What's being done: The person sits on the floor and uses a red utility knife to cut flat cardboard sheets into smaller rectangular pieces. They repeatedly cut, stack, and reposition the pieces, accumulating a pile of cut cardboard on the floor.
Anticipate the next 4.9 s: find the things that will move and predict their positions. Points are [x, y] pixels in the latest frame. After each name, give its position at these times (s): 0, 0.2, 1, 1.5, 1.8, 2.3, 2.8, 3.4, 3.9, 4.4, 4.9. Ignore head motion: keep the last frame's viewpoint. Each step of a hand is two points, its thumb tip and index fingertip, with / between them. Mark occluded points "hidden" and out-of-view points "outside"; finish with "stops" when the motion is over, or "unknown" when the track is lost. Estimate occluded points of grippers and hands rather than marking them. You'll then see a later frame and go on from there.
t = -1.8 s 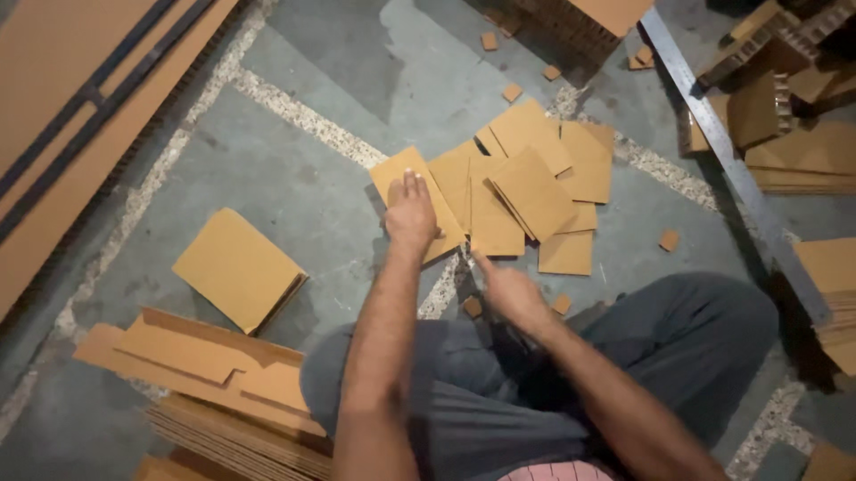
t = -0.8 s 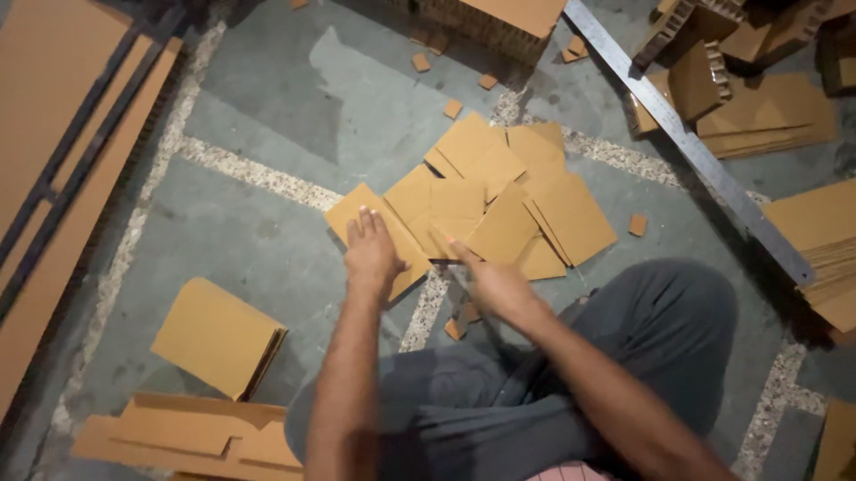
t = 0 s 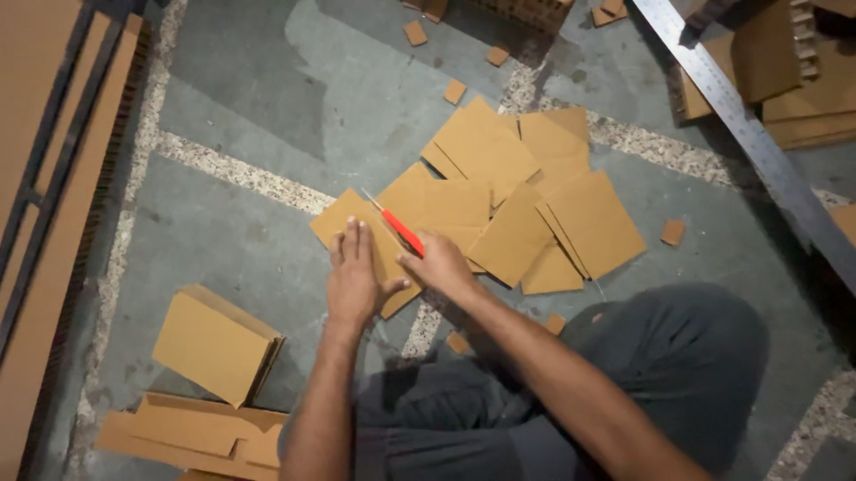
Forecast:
red utility knife: [400, 230] [399, 227] [416, 224] [412, 221] [415, 218] [460, 200] [407, 232] [430, 253] [452, 286] [463, 299] [448, 246]
narrow cardboard rectangle: [368, 250] [366, 247] hidden hidden [369, 244] [382, 245] [380, 245] [378, 240] [384, 244] [388, 246] [381, 248]
left hand: [409, 285]/[361, 223] [406, 279]/[359, 234] [383, 273]/[366, 259] [380, 272]/[362, 257] [399, 260]/[376, 231] [416, 287]/[379, 217] [411, 276]/[386, 222] [422, 283]/[381, 215] stops
right hand: [401, 255]/[415, 246] [400, 254]/[413, 246] [411, 253]/[420, 250] [408, 251]/[423, 251] [414, 250]/[427, 246] [458, 218]/[459, 195] [419, 281]/[412, 228] [454, 281]/[435, 249] [481, 322]/[457, 281] [494, 331]/[467, 295] [471, 275]/[454, 241]

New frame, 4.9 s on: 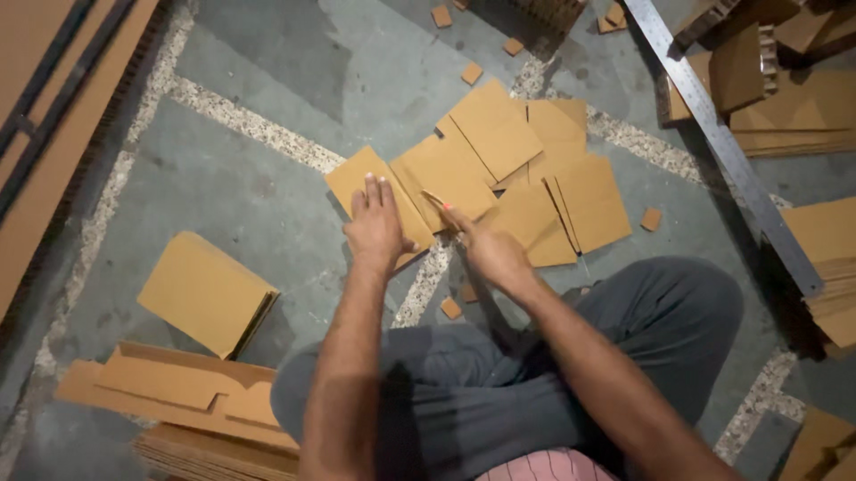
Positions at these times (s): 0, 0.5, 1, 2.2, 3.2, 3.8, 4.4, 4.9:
red utility knife: [445, 210] [414, 182] [413, 192] [402, 180] [400, 183] [447, 266] [472, 294] [472, 294]
narrow cardboard rectangle: [379, 207] [379, 201] [376, 194] [378, 198] [376, 192] [379, 195] [371, 207] [327, 222]
stack of small cut cardboard pieces: [515, 176] [515, 176] [515, 176] [515, 176] [515, 176] [515, 176] [458, 188] [394, 193]
left hand: [417, 248]/[382, 175] [416, 245]/[384, 179] [408, 238]/[386, 177] [398, 207]/[387, 172] [407, 221]/[384, 166] [414, 234]/[379, 165] [371, 225]/[354, 227] [355, 219]/[355, 220]
right hand: [465, 239]/[451, 206] [436, 219]/[415, 178] [425, 210]/[411, 185] [426, 205]/[411, 175] [426, 219]/[411, 174] [475, 291]/[458, 253] [440, 220]/[464, 182] [426, 188]/[435, 178]

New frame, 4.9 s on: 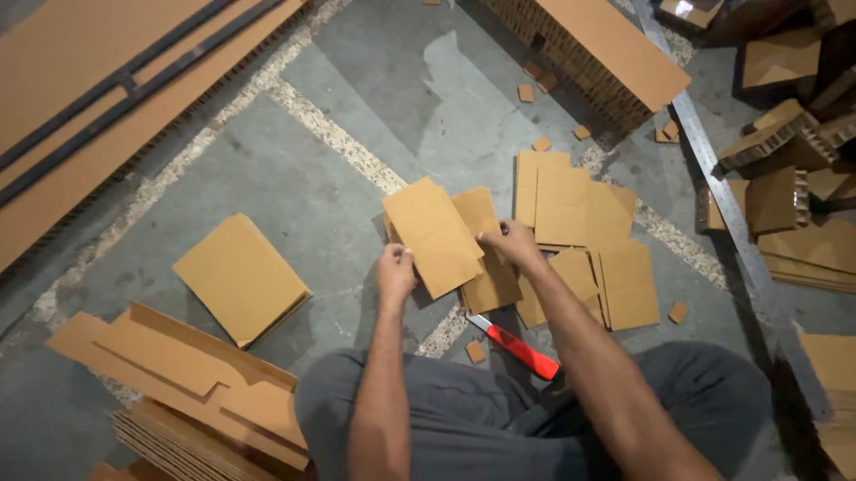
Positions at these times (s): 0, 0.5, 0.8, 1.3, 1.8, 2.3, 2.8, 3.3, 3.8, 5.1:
narrow cardboard rectangle: [388, 248] [347, 254] stops
stack of small cut cardboard pieces: [441, 238] [439, 239] [441, 244] [449, 222] [376, 212] [471, 226] [473, 230] [464, 219] [453, 210] [493, 228]
left hand: [407, 252]/[406, 252] [410, 242]/[371, 230] [425, 241]/[405, 235] [439, 227]/[406, 216] [380, 227]/[358, 212] [482, 275]/[459, 209] [478, 259]/[457, 217] [481, 245]/[448, 208] [466, 234]/[434, 194] [506, 258]/[473, 205]
right hand: [481, 237]/[487, 232] [481, 237]/[491, 227] [477, 245]/[483, 225] [480, 225]/[493, 201] [543, 215]/[544, 186] [476, 255]/[501, 180] [499, 248]/[499, 200] [538, 193]/[587, 163] [538, 172]/[540, 154] [612, 263]/[671, 250]

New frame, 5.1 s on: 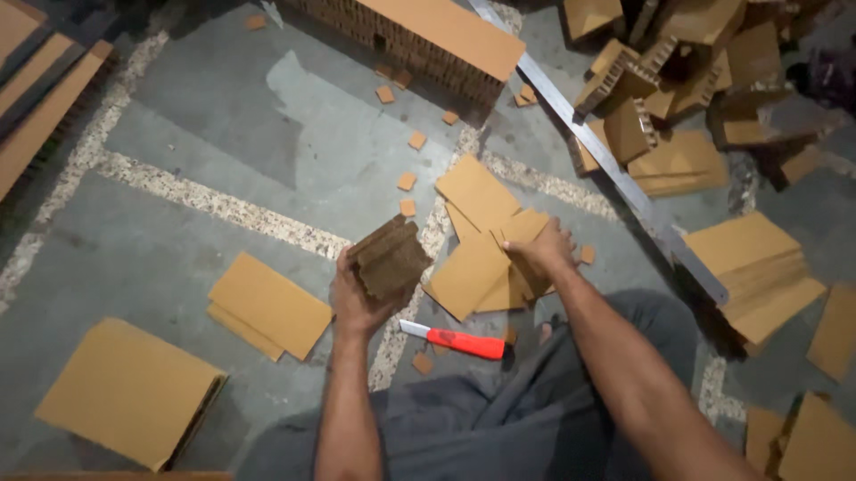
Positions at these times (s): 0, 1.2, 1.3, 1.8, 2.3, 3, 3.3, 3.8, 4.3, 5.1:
stack of small cut cardboard pieces: [389, 259] [397, 266] [398, 265] [399, 262] [330, 250] [379, 250] [414, 254] [420, 266] [419, 260] [424, 278]
left hand: [410, 285]/[358, 246] [420, 288]/[376, 253] [420, 287]/[361, 253] [422, 288]/[370, 250] [356, 274]/[316, 255] [403, 286]/[353, 240] [437, 294]/[368, 236] [437, 298]/[397, 245] [437, 295]/[371, 233] [425, 294]/[368, 239]
right hand: [511, 251]/[555, 223] [479, 265]/[492, 253] [484, 261]/[506, 245] [518, 298]/[501, 258] [536, 257]/[530, 230] [437, 187]/[434, 167] [452, 194]/[431, 199] [441, 204]/[420, 210] [427, 212]/[408, 202] [439, 210]/[404, 213]

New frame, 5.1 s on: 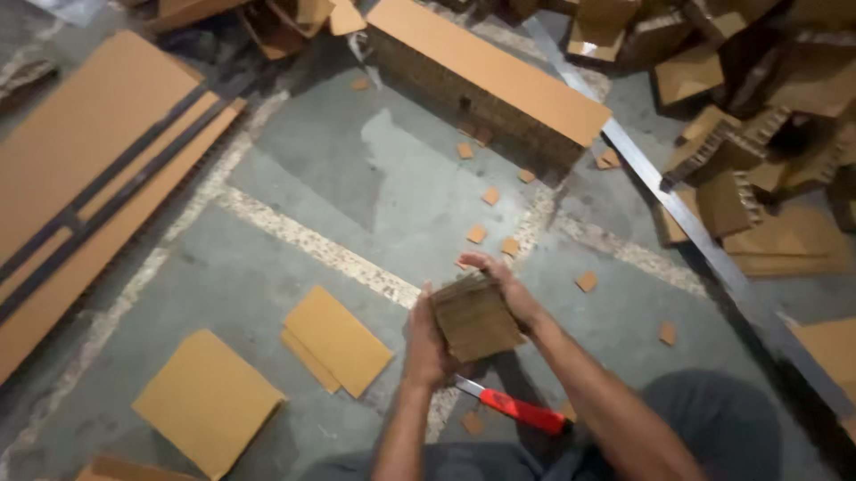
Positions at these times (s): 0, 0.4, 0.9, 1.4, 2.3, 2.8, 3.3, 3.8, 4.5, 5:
creased cardboard rectangle: [338, 339] [338, 339] [338, 339] [338, 339] [338, 339] [338, 339] [305, 335] [289, 344] [243, 344] [297, 325]
stack of small cut cardboard pieces: [475, 317] [448, 275] [587, 204] [575, 200] [595, 188] [607, 181] stops
stack of wide cardboard sheets: [209, 402] [209, 402] [209, 402] [209, 402] [157, 398] [166, 397] [365, 338] [408, 331] stops
left hand: [474, 333]/[426, 271] [464, 308]/[452, 282] [592, 211]/[555, 198] [588, 209]/[555, 201] [180, 396]/[141, 414] [222, 387]/[194, 358] [338, 375]/[332, 339] [332, 351]/[330, 334] [263, 346]/[199, 366] [260, 326]/[255, 322]
right hand: [499, 251]/[464, 248] [494, 274]/[472, 238] [611, 211]/[596, 204] [594, 199]/[595, 214] [235, 370]/[238, 332] [245, 349]/[262, 298] [401, 302]/[393, 258] [436, 295]/[425, 270] [439, 309]/[428, 276] [442, 318]/[429, 275]

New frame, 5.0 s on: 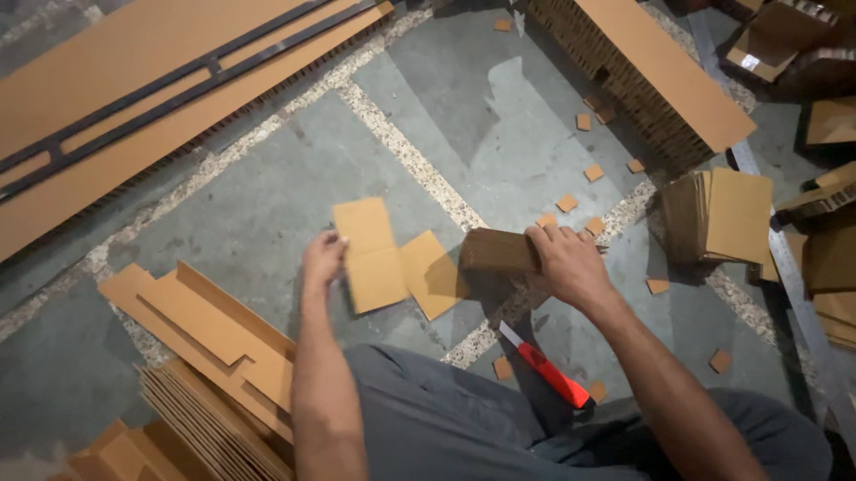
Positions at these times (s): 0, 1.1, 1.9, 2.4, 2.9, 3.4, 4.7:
creased cardboard rectangle: [370, 254] [688, 175] [737, 210] stops
stack of wide cardboard sheets: [515, 257] [583, 263] [577, 250] [579, 239] [531, 241] stops
left hand: [345, 241]/[340, 237] [673, 137]/[683, 124] [555, 271]/[574, 208] [538, 263]/[527, 217] [496, 237]/[502, 228] [513, 274]/[498, 235] [505, 270]/[492, 228]
right hand: [527, 276]/[529, 232] [578, 272]/[579, 249] [564, 272]/[564, 227] [604, 269]/[615, 211] [545, 261]/[538, 207] [535, 236]/[530, 228] [555, 268]/[563, 222]

